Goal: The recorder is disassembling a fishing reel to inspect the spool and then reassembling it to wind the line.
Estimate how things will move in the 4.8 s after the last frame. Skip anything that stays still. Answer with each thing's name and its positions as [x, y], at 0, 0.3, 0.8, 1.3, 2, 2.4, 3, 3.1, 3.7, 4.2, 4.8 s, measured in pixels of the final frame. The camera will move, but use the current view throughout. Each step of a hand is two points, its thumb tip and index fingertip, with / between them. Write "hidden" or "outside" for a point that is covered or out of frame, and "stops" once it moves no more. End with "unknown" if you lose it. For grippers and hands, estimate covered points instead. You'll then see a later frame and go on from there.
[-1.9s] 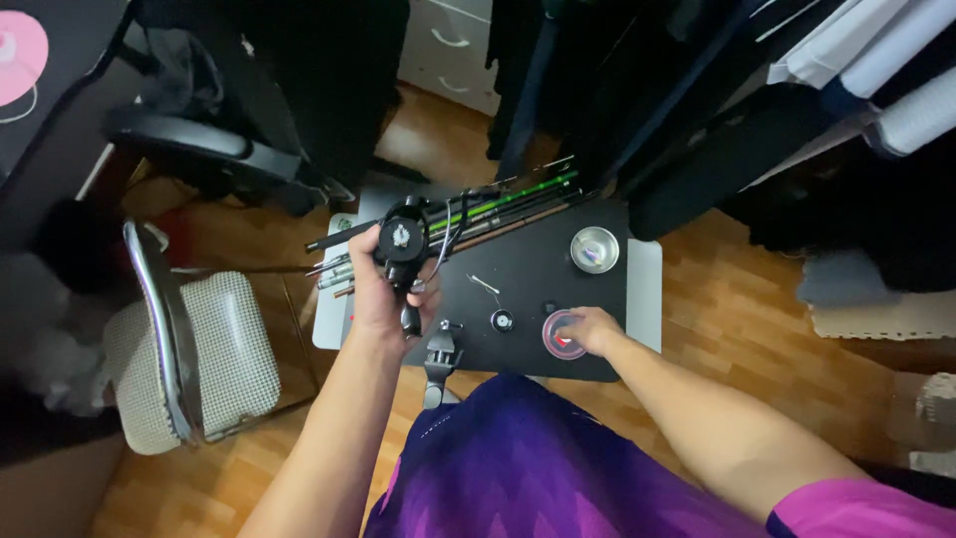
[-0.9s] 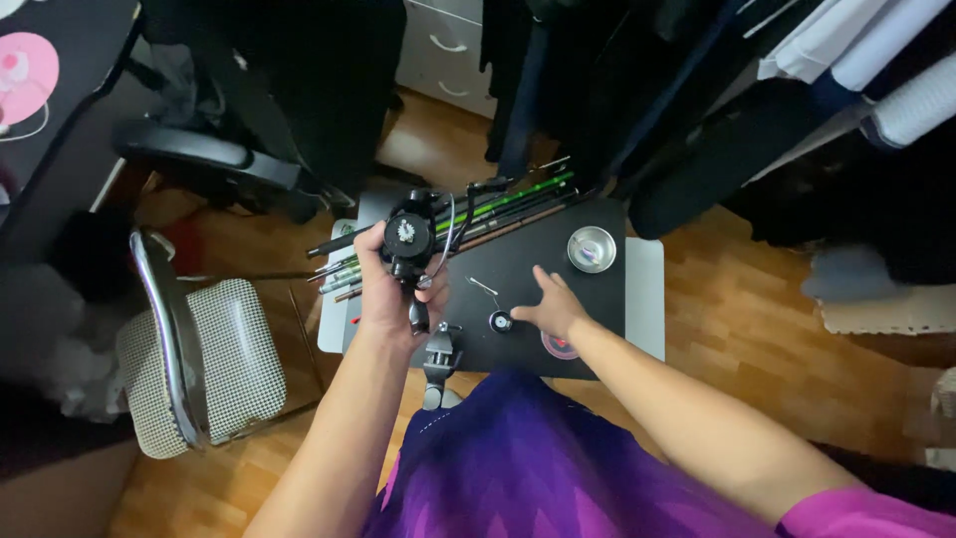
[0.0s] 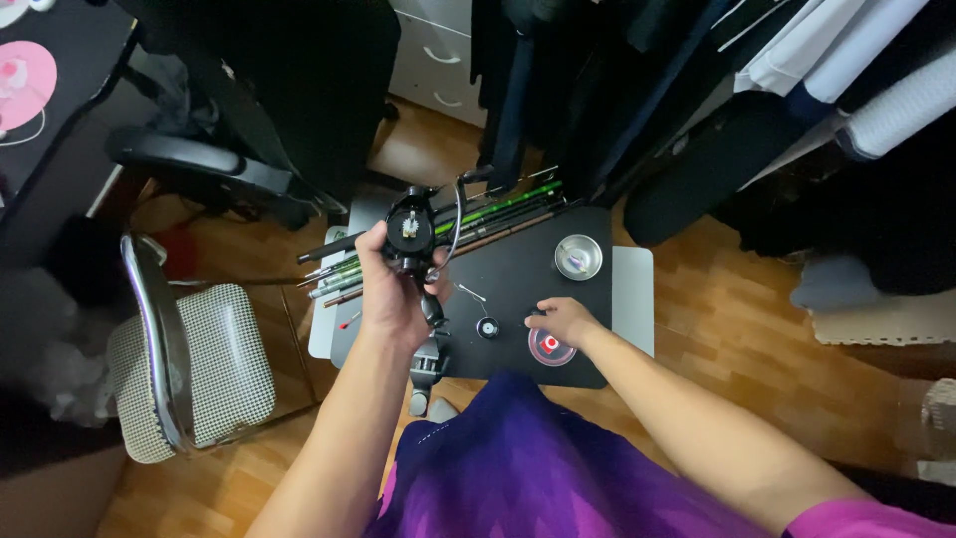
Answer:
black and purple fishing reel body: [412, 241] [393, 241] [359, 247] [351, 245] [331, 253] [323, 252] [374, 247] [379, 247] [400, 255] [464, 281] [460, 291]
purple spool with green line: [487, 327] [487, 327] [487, 327] hidden hidden [509, 307] [520, 260] [521, 251] [509, 191] [520, 180] [526, 195]
left hand: [373, 220]/[426, 238] [356, 225]/[410, 247] [319, 236]/[375, 246] [315, 228]/[366, 243] [299, 237]/[348, 248] [286, 237]/[340, 254] [338, 227]/[391, 251] [344, 227]/[396, 252] [363, 234]/[411, 247] [448, 272]/[465, 278] [448, 278]/[456, 279]
right hand: [528, 323]/[540, 305] [535, 319]/[545, 306] [517, 304]/[527, 308] [483, 318]/[493, 293] [498, 319]/[491, 290] [509, 319]/[515, 305] [539, 244]/[519, 267] [543, 234]/[522, 256] [564, 153]/[516, 189] [571, 139]/[524, 184] [574, 155]/[528, 198]

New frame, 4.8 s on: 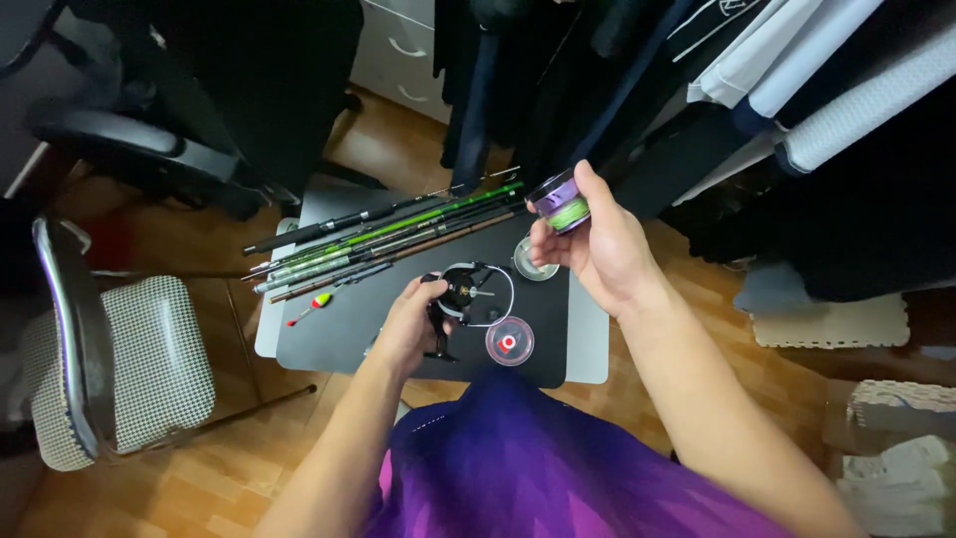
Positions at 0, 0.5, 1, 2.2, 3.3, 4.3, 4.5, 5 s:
black and purple fishing reel body: [451, 296] [445, 316] [451, 351] [401, 306] [401, 315] [410, 353] stops
purple spool with green line: [560, 203] [557, 206] [509, 265] [448, 204] [454, 225] [477, 282] [494, 303] [478, 293]
left hand: [440, 282]/[447, 283] [430, 284]/[441, 284] [500, 275]/[520, 273] [412, 198]/[460, 247] [425, 222]/[450, 261] [456, 271]/[471, 300] [476, 293]/[475, 325] [468, 283]/[470, 323]
right hand: [588, 165]/[536, 205] [586, 173]/[551, 203] [500, 225]/[509, 257] [511, 246]/[505, 254] [517, 314]/[507, 324] [491, 313]/[483, 326] [503, 295]/[489, 302] [500, 285]/[511, 288]

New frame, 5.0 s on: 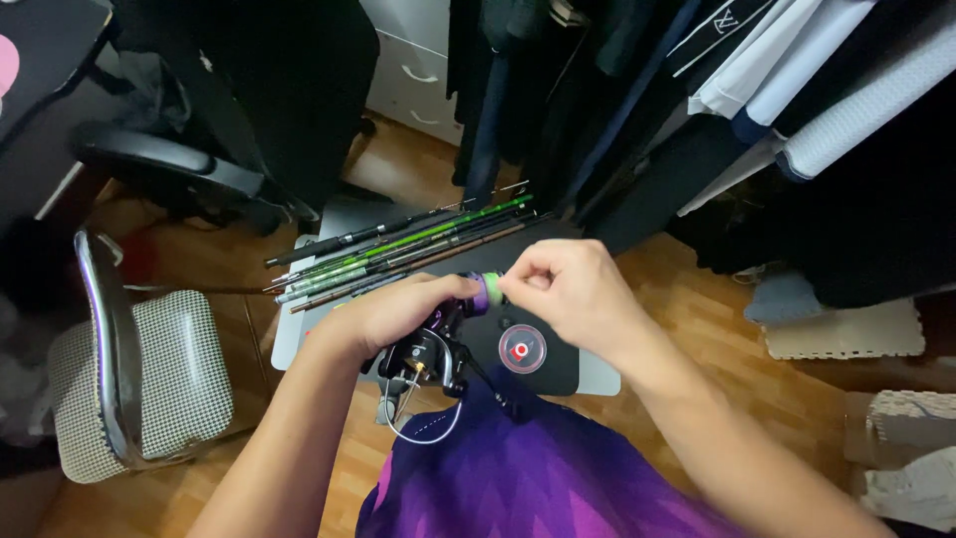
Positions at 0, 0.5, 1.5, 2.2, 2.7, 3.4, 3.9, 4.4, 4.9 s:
black and purple fishing reel body: [427, 351] [438, 341] [422, 350] [438, 251] [435, 233] [427, 238] [437, 237] [430, 229] [421, 220]
purple spool with green line: [484, 290] [484, 273] [485, 286] [521, 244] [546, 221] [515, 243] [522, 236] [523, 222] [571, 210]
left hand: [475, 282]/[477, 322] [467, 271]/[487, 296] [454, 260]/[493, 306] [411, 211]/[447, 216] [407, 204]/[423, 216] [445, 215]/[417, 225] [459, 215]/[417, 220] [451, 202]/[407, 211] [440, 189]/[405, 210]
right hand: [505, 283]/[516, 287] [502, 292]/[507, 306] [517, 300]/[498, 232] [536, 252]/[536, 225] [563, 232]/[558, 202] [528, 253]/[520, 229] [537, 236]/[520, 231] [555, 221]/[522, 232] [595, 210]/[570, 187]

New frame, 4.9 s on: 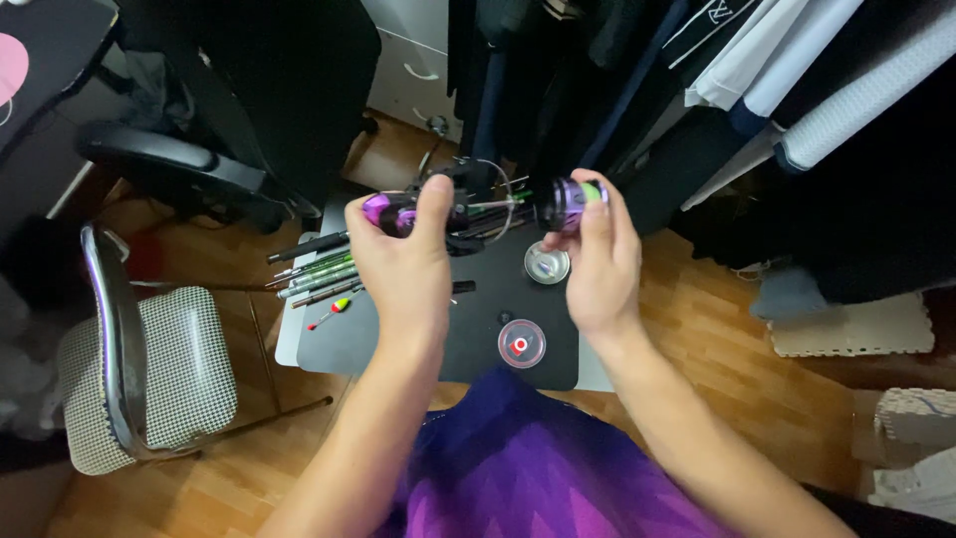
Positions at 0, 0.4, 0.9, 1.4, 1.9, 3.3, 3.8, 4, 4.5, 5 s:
black and purple fishing reel body: [420, 214] [401, 198] [404, 201] [415, 205] [428, 210] [444, 215] [451, 217] [448, 218] [458, 234] [462, 243]
purple spool with green line: [569, 203] [559, 198] [557, 193] [549, 203] [533, 206] [527, 211] [533, 208] [539, 204] [510, 221] [502, 229]
left hand: [438, 182]/[403, 204] [416, 164]/[385, 188] [415, 167]/[390, 193] [431, 171]/[399, 197] [455, 179]/[411, 192] [476, 191]/[423, 198] [486, 195]/[433, 201] [467, 190]/[432, 204] [454, 199]/[454, 212] [452, 204]/[473, 221]
right hand: [593, 203]/[568, 180] [597, 192]/[554, 211] [588, 186]/[545, 205] [573, 193]/[533, 206] [569, 196]/[529, 214] [567, 200]/[524, 217] [561, 200]/[532, 178] [555, 204]/[551, 166] [516, 242]/[523, 184] [497, 259]/[510, 220]

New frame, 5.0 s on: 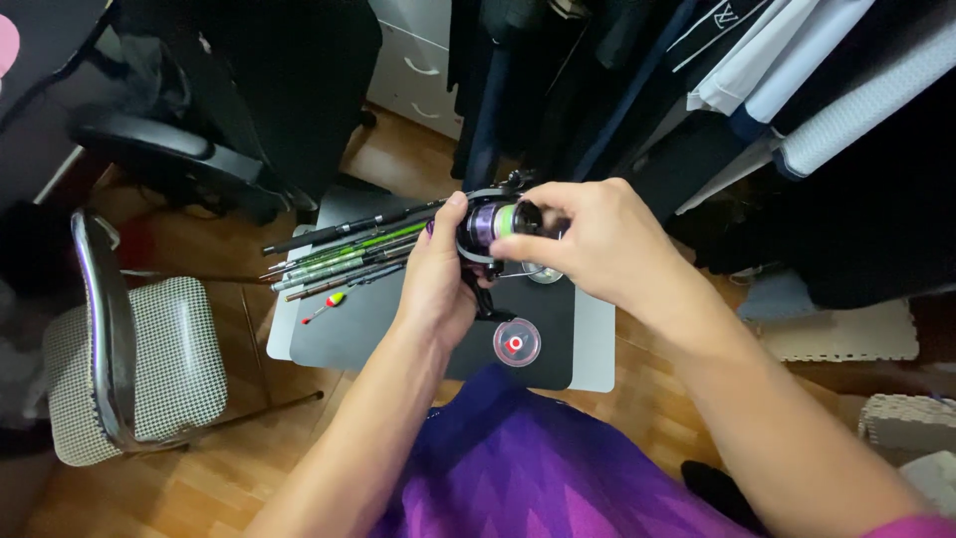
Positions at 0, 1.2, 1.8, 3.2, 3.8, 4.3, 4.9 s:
black and purple fishing reel body: [463, 236] [493, 252] [490, 261] [485, 262] [482, 255] [473, 251] [474, 252]
purple spool with green line: [505, 223] [515, 224] [535, 230] [511, 246] [503, 227] [490, 223] [489, 220]
left hand: [455, 197]/[475, 214] [470, 213]/[529, 252] [471, 242]/[499, 241] [469, 220]/[498, 231] [463, 214]/[498, 240] [452, 213]/[483, 239] [452, 215]/[481, 242]
right hand: [500, 253]/[513, 214] [513, 252]/[517, 201] [541, 244]/[532, 199] [487, 288]/[495, 182] [522, 261]/[510, 184] [525, 258]/[524, 212] [525, 232]/[514, 202]

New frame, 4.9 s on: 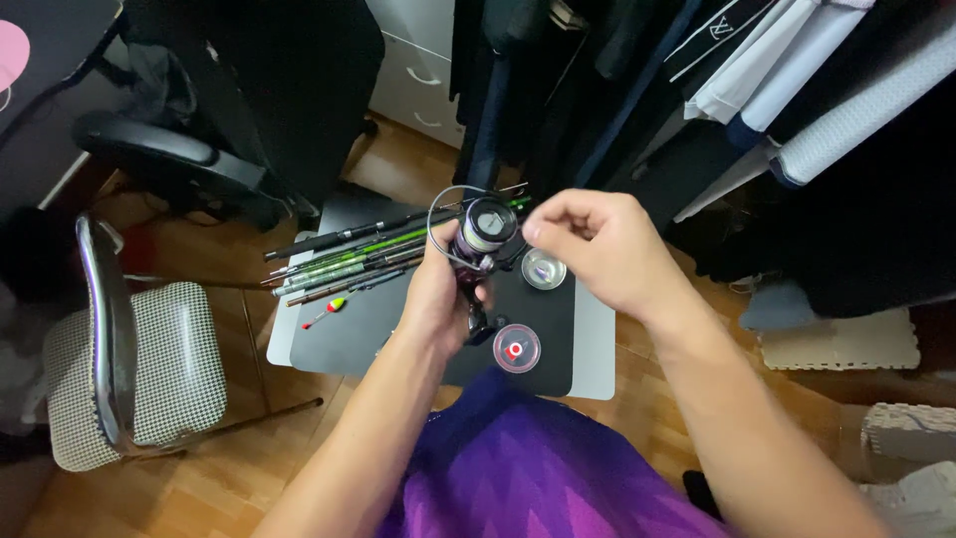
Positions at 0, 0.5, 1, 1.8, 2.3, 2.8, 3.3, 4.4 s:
black and purple fishing reel body: [474, 257] [471, 254] [467, 239] [473, 243] [469, 241] [467, 241] [469, 244] [479, 257]
purple spool with green line: [488, 226] [495, 221] [495, 224] [511, 229] [490, 227] [504, 226] [509, 230] [507, 249]
left hand: [452, 221]/[481, 247] [450, 215]/[480, 236] [446, 205]/[469, 225] [460, 212]/[479, 231] [455, 208]/[477, 218] [453, 207]/[473, 225] [456, 209]/[477, 229] [472, 219]/[485, 243]
right hand: [524, 237]/[513, 208] [518, 251]/[507, 194] [501, 247]/[492, 214] [504, 239]/[501, 205] [495, 235]/[501, 222] [519, 243]/[510, 191] [514, 236]/[519, 202] [513, 226]/[518, 225]

